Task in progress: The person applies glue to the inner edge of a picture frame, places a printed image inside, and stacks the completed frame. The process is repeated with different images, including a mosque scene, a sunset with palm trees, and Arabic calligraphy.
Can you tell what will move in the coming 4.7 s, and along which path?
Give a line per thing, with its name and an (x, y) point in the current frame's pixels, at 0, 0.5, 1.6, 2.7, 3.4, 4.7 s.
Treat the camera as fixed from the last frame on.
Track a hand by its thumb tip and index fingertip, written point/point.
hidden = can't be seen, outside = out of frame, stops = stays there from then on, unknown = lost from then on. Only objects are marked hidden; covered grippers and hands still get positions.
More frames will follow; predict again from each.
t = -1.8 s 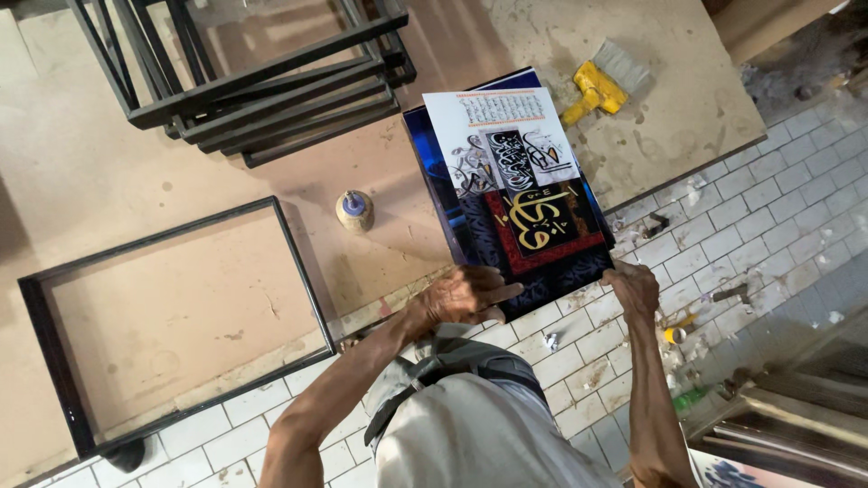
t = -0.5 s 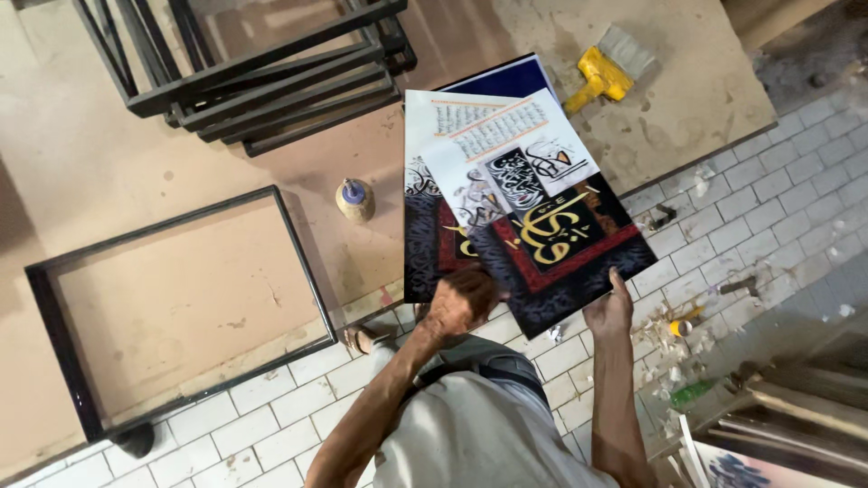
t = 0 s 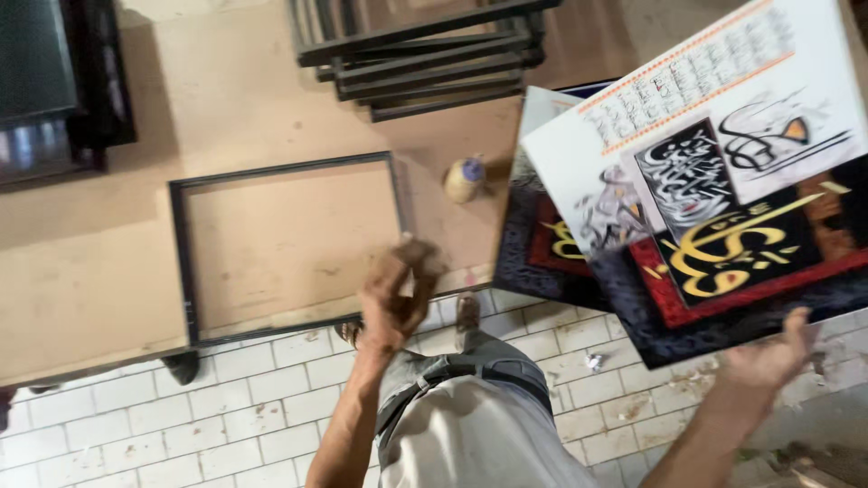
calligraphy print with gold script on a black and red panel: (705, 190) (317, 255) (295, 238) (294, 247) (294, 247) (307, 255)
left hand: (434, 267)/(429, 248) (210, 317)/(208, 287) (261, 302)/(210, 283) (258, 315)/(205, 290) (272, 347)/(207, 302) (238, 282)/(213, 280)
right hand: (795, 305)/(795, 277) (483, 228)/(492, 196) (411, 196)/(418, 169) (412, 216)/(424, 175) (403, 185)/(412, 145) (395, 259)/(439, 235)

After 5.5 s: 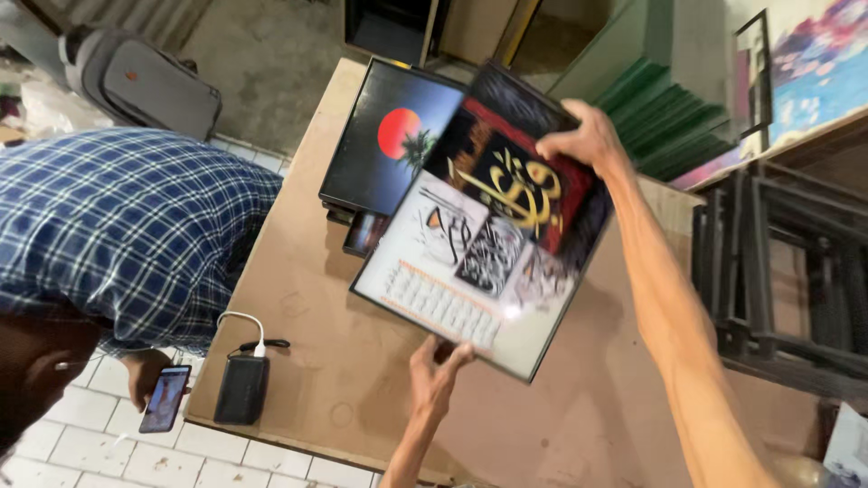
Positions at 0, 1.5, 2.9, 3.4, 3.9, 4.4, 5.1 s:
calligraphy print with gold script on a black and red panel: (488, 224) (480, 203) (523, 312) stops
black rectangular picture frame: (488, 224) (472, 200) (515, 315) stops
black rectangular picture frame: hidden hidden outside (737, 451) (599, 461) (596, 458) (590, 439)
glue bottle with blue nozzle: (800, 474) (800, 474) outside outside outside (623, 462) (553, 459)
left hand: (466, 347)/(461, 343) (448, 264)/(423, 251) (777, 340)/(810, 327) (615, 329)/(606, 326) (519, 373)/(501, 349) outside outside/(496, 479)
right hand: (540, 146)/(555, 111) outside/(620, 467) outside outside outside (625, 481)/(607, 437) (547, 471)/(544, 427)

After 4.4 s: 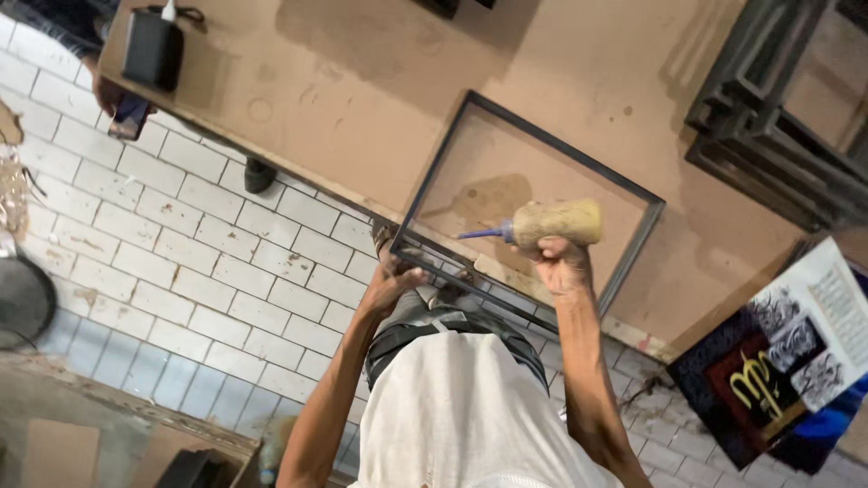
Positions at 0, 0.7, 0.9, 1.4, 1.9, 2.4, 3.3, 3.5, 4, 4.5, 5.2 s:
black rectangular picture frame: (526, 224) (526, 205) (525, 204) (521, 204) (519, 205) (520, 206) (524, 207) (523, 208) (522, 208) (530, 209) (523, 220)
glue bottle with blue nozzle: (549, 224) (472, 207) (464, 212) (475, 196) (527, 108) (518, 125) (613, 171) (595, 154) (536, 116) (696, 233) (597, 298)
left hand: (421, 265)/(419, 249) (424, 247)/(428, 238) (426, 247)/(429, 238) (425, 248)/(427, 239) (425, 247)/(429, 238) (423, 247)/(426, 231) (417, 246)/(418, 231) (419, 248)/(421, 236) (422, 247)/(423, 232) (412, 245)/(412, 231) (409, 244)/(408, 231)
right hand: (548, 248)/(547, 211) (471, 226)/(483, 191) (465, 230)/(478, 194) (475, 212)/(497, 178) (517, 122)/(534, 100) (502, 138)/(539, 102) (580, 179)/(630, 152) (562, 163)/(614, 133) (515, 131)/(553, 95) (654, 231)/(702, 214) (565, 303)/(592, 272)

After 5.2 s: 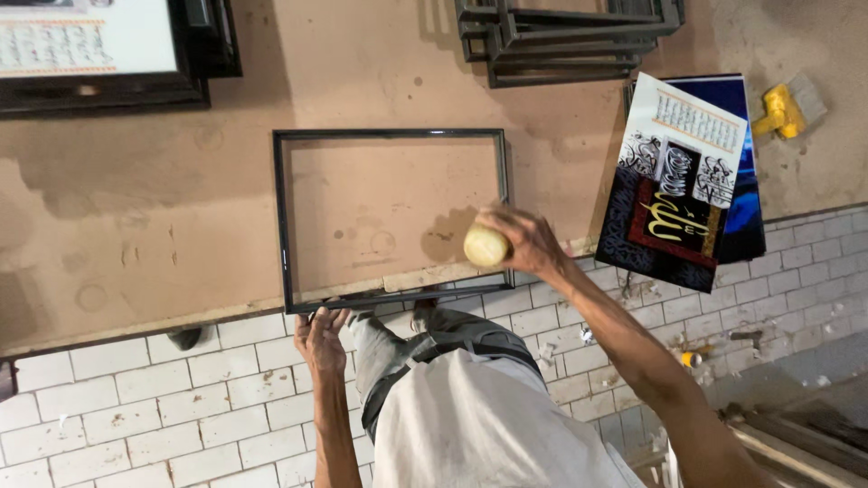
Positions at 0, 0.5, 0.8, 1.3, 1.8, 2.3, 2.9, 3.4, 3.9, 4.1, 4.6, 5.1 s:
calligraphy print with gold Allah script: (673, 183) (673, 183) (673, 183) (673, 183) (673, 183) (673, 183) (673, 183) (673, 183) (680, 200) (678, 210) (715, 242) (754, 200)
black rectangular picture frame: (393, 220) (389, 219) (396, 211) (403, 208) (400, 213) (395, 210) (407, 205) stops
glue bottle with blue nozzle: (488, 243) (507, 315) (469, 245) (263, 256) (430, 252) (550, 230) (572, 165) stops
left hand: (321, 304)/(314, 294) (321, 312)/(311, 297) (324, 310)/(316, 298) (276, 324)/(316, 293) (319, 313)/(315, 302) (308, 315)/(304, 305) (292, 307)/(302, 313) (413, 334)/(414, 325) (512, 281)/(509, 278) (532, 277)/(527, 274) (556, 280)/(553, 274) (515, 237)/(506, 217)
right hand: (480, 259)/(479, 221) (500, 331)/(496, 291) (472, 272)/(464, 239) (276, 281)/(270, 239) (426, 278)/(425, 256) (542, 232)/(538, 230) (580, 161)/(522, 154) (606, 297)/(597, 294) (628, 281)/(620, 278) (629, 294)/(622, 292) (676, 307)/(667, 298) (764, 311)/(753, 283)

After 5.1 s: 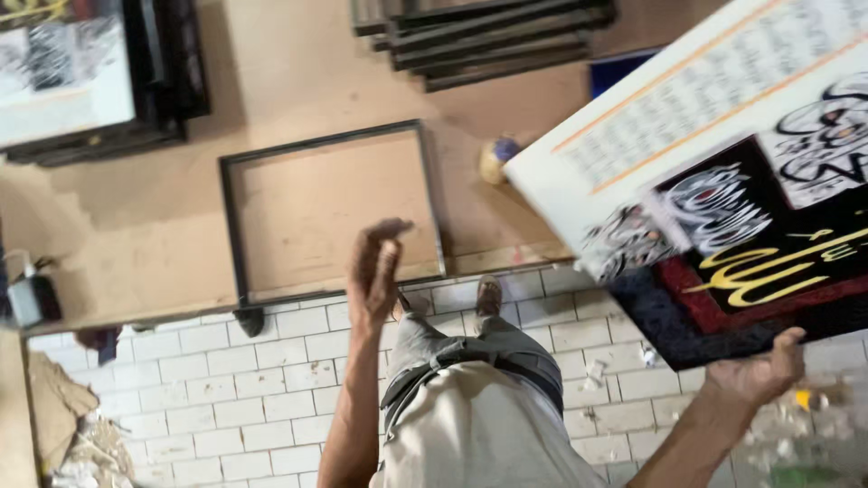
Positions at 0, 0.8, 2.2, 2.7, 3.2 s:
calligraphy print with gold Allah script: (719, 190) (371, 209) (353, 221) (357, 220) (350, 242)
black rectangular picture frame: (332, 213) (332, 213) (338, 219) (337, 219) (338, 241)
left hand: (398, 246)/(402, 226) (297, 262)/(271, 248) (325, 317)/(270, 264) (322, 308)/(277, 266) (322, 316)/(280, 283)
right hand: (782, 337)/(780, 299) (476, 209)/(487, 178) (458, 231)/(474, 177) (401, 183)/(394, 123) (396, 200)/(393, 140)

